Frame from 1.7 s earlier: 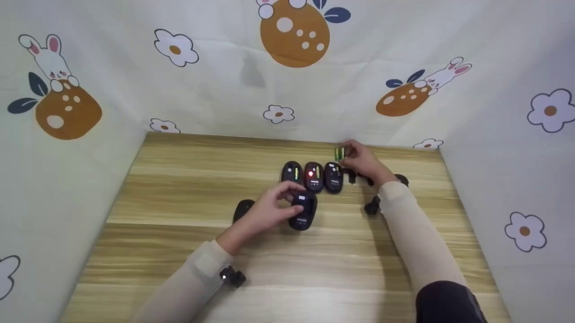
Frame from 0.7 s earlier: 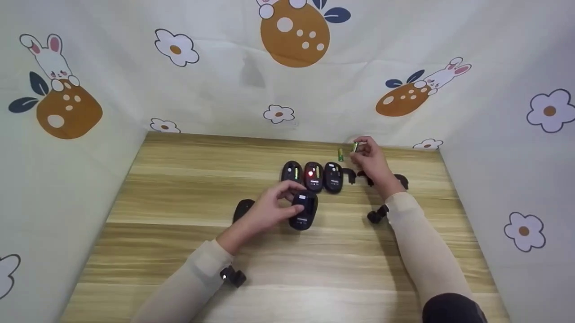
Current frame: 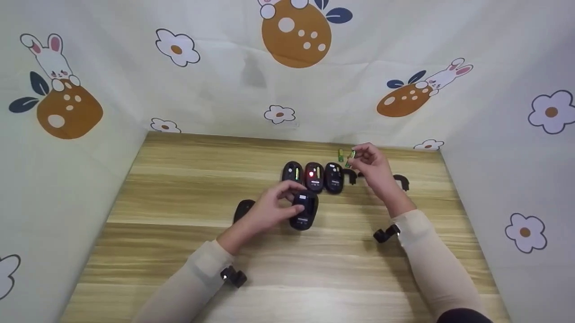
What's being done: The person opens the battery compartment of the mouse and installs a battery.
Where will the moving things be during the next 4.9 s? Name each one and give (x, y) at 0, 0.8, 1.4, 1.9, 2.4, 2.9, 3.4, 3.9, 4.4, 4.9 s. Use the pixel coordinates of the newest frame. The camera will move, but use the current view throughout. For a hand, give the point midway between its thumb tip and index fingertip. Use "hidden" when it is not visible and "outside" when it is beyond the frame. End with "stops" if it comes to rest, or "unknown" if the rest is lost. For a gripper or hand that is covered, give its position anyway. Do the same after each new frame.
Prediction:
black wireless mouse: (304, 210) (303, 211) (304, 211) (304, 210) (305, 208) (306, 209) (306, 207) (302, 203) (296, 196) (285, 191)
green and yellow battery: (350, 160) (325, 188) (314, 201) (312, 204) (313, 202) (313, 201) (313, 200) (308, 198) (302, 190) (290, 184)
left hand: (301, 203) (301, 202) (302, 203) (302, 202) (302, 200) (304, 201) (302, 197) (298, 194) (291, 198) (279, 194)
right hand: (346, 158) (324, 185) (313, 198) (308, 202) (308, 196) (308, 197) (306, 198) (300, 206) (294, 199) (283, 192)

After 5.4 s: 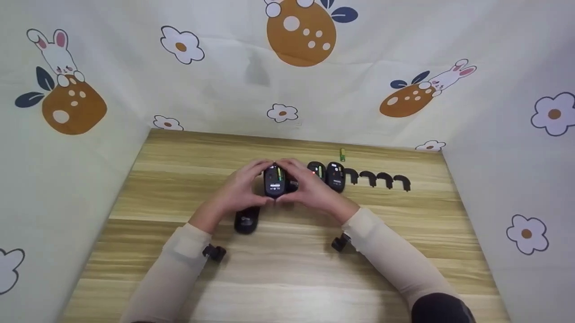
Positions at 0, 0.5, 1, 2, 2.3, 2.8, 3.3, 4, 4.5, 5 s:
left hand: (270, 183) (263, 178) (264, 176) (264, 181) (264, 181) (264, 181) (257, 177) (245, 213) (242, 219) (244, 220)
right hand: (272, 183) (267, 178) (265, 177) (265, 182) (265, 183) (267, 180) (268, 182) (253, 217) (248, 220) (246, 222)

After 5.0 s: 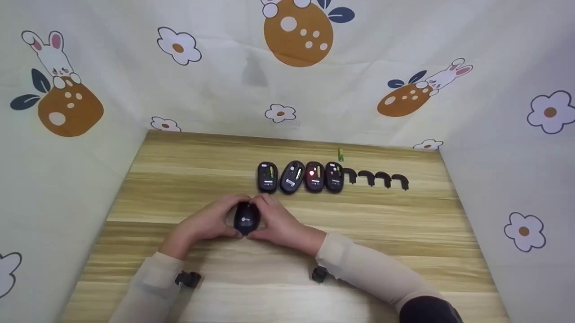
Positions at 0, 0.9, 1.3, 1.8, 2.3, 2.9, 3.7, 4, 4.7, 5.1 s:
black wireless mouse: (246, 217) (267, 206) (278, 200) (289, 197) (296, 194) (300, 192) (301, 202) (302, 205) (305, 210) (305, 211)
left hand: (243, 221) (262, 210) (274, 205) (286, 200) (291, 199) (296, 196) (297, 195) (299, 197) (301, 202) (300, 203)
right hand: (245, 223) (265, 211) (278, 205) (289, 200) (295, 198) (298, 197) (301, 193) (302, 196) (303, 203) (303, 202)

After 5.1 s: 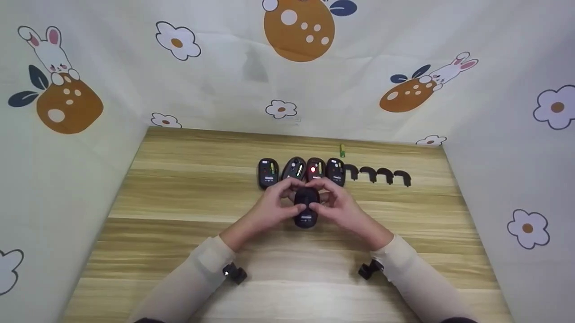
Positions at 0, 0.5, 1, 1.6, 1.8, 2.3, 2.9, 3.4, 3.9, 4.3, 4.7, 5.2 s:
black battery cover: (307, 195) (311, 188) (321, 177) (336, 173) (342, 173) (361, 172) (381, 170) (397, 172) (410, 172) (419, 173) (420, 176) (419, 177)
right hand: (304, 199) (308, 190) (320, 180) (334, 176) (341, 176) (361, 175) (380, 173) (394, 174) (409, 173) (418, 174) stops

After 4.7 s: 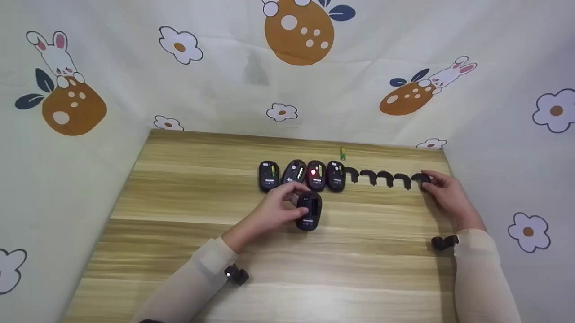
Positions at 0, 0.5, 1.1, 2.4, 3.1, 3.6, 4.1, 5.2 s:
right hand: (419, 180) (419, 181) (421, 180) (347, 151) (337, 152) (337, 153) stops

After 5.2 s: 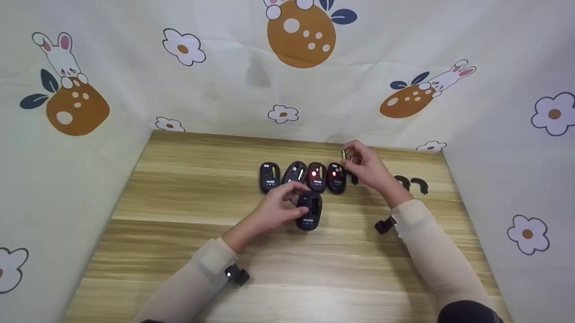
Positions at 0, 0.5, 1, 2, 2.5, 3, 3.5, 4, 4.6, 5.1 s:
black wireless mouse: (309, 211) (308, 211) (308, 210) (309, 209) (308, 207) (308, 208) (308, 207) (307, 205) (299, 200) (279, 193)
green and yellow battery: (343, 158) (337, 168) (323, 187) (315, 204) (315, 202) (315, 201) (315, 201) (313, 199) (305, 195) (285, 186)
left hand: (304, 205) (304, 203) (304, 202) (305, 202) (304, 200) (305, 202) (304, 199) (303, 196) (292, 203) (272, 195)
right hand: (337, 159) (331, 169) (321, 186) (310, 200) (309, 197) (309, 199) (306, 202) (306, 207) (298, 203) (282, 195)

